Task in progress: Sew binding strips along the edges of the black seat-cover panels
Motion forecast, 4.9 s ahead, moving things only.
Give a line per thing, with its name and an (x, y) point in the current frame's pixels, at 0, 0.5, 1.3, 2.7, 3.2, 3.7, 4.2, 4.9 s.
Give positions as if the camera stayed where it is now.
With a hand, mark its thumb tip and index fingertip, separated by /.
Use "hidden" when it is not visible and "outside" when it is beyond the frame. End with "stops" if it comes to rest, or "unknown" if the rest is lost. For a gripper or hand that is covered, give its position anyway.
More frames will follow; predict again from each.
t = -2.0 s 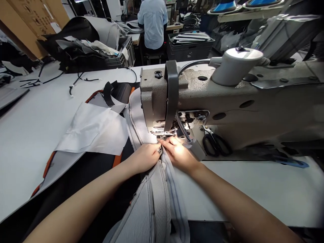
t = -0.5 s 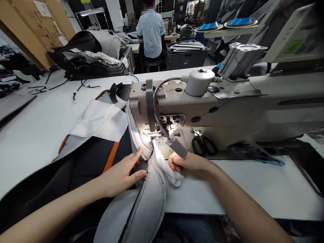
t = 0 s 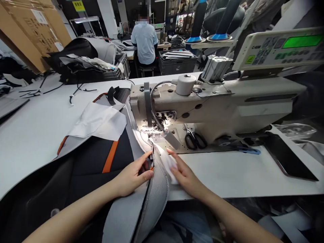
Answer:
black and grey seat cover with orange stripe: (104, 173) (103, 170) (101, 148) (98, 149) (99, 148) (98, 150) (98, 158) (100, 160)
white binding strip: (169, 164) (168, 182) (151, 176) (150, 165) (150, 165) (153, 161) (158, 161) (158, 162)
left hand: (151, 171)/(151, 153) (134, 172)/(144, 172) (136, 155)/(132, 159) (141, 168)/(132, 172) (144, 147)/(144, 144) (146, 147)/(148, 142) (145, 147)/(145, 148) (145, 147)/(146, 148)
right hand: (171, 168)/(167, 151) (188, 197)/(181, 199) (147, 158)/(142, 151) (144, 147)/(144, 149) (143, 149)/(143, 150) (155, 148)/(155, 149) (155, 145)/(154, 146) (153, 146)/(148, 141)

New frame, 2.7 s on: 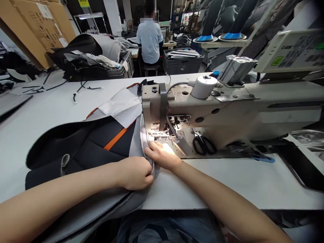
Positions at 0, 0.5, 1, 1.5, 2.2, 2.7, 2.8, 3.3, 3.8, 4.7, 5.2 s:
black and grey seat cover with orange stripe: (104, 151) (104, 149) (104, 152) (103, 160) (105, 161) (107, 155) (107, 155) (104, 157) (98, 163) (103, 154) (104, 149)
white binding strip: (156, 169) (156, 169) (160, 165) (165, 164) (165, 166) (159, 150) (162, 153) (178, 162) (158, 169) (148, 156) (148, 156)
left hand: (150, 174)/(140, 178) (151, 150)/(151, 146) (153, 150)/(155, 144) (152, 150)/(152, 150) (152, 150)/(152, 150) (152, 144)/(152, 146) (152, 144)/(152, 147) (153, 177)/(150, 157) (153, 194)/(150, 172) (148, 171)/(145, 153) (138, 154)/(145, 148)
right hand: (151, 150)/(150, 152) (150, 151)/(150, 152) (162, 151)/(161, 151) (162, 148)/(160, 149) (160, 148)/(155, 144) (159, 152)/(163, 153) (165, 157)/(168, 159) (189, 166)/(190, 170) (173, 166)/(158, 160) (155, 171)/(152, 161) (170, 165)/(154, 162)

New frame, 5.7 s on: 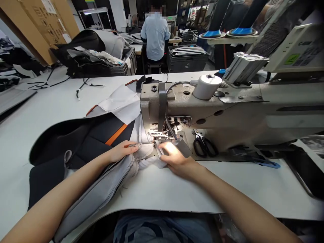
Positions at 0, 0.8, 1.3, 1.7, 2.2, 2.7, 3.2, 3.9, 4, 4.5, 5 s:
white binding strip: (156, 159) (165, 177) (156, 178) (164, 174) (162, 171) (161, 173) (161, 167) (160, 163) (160, 162) (166, 166) (152, 180)
left hand: (142, 148)/(143, 153) (149, 167)/(157, 151) (146, 167)/(147, 165) (149, 172)/(155, 154) (150, 172)/(155, 154) (149, 171)/(154, 154) (151, 162)/(154, 149) (154, 153)/(156, 147) (154, 152)/(156, 149) (128, 174)/(137, 164) (119, 190)/(133, 180)
right hand: (167, 157)/(164, 160) (166, 171)/(170, 170) (153, 150)/(154, 155) (164, 156)/(164, 154) (164, 149)/(159, 145) (161, 151)/(155, 145) (161, 148)/(156, 145) unknown

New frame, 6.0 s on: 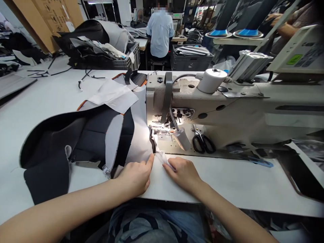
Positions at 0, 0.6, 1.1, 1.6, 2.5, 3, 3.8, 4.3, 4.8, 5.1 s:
black and grey seat cover with orange stripe: (104, 135) (106, 135) (106, 133) (108, 129) (107, 129) (106, 136) (106, 136) (105, 132) (108, 127) (108, 127)
white binding strip: (162, 157) (159, 157) (158, 152) (158, 146) (155, 147) (158, 143) (157, 143) (155, 138) stops
left hand: (146, 177)/(152, 156) (144, 170)/(154, 154) (149, 166)/(154, 151) (151, 158)/(154, 146) (130, 163)/(139, 151) (141, 183)/(152, 162) (149, 174)/(155, 157) (148, 169)/(154, 152) (144, 171)/(153, 152) (146, 161)/(153, 154)
right hand: (166, 166)/(172, 172) (167, 154)/(163, 152) (162, 147)/(154, 141) (163, 143)/(157, 138) (164, 151)/(154, 146) (167, 155)/(160, 152) (167, 158)/(161, 160) (159, 146)/(153, 142) (157, 143)/(159, 142) (159, 141)/(158, 145)

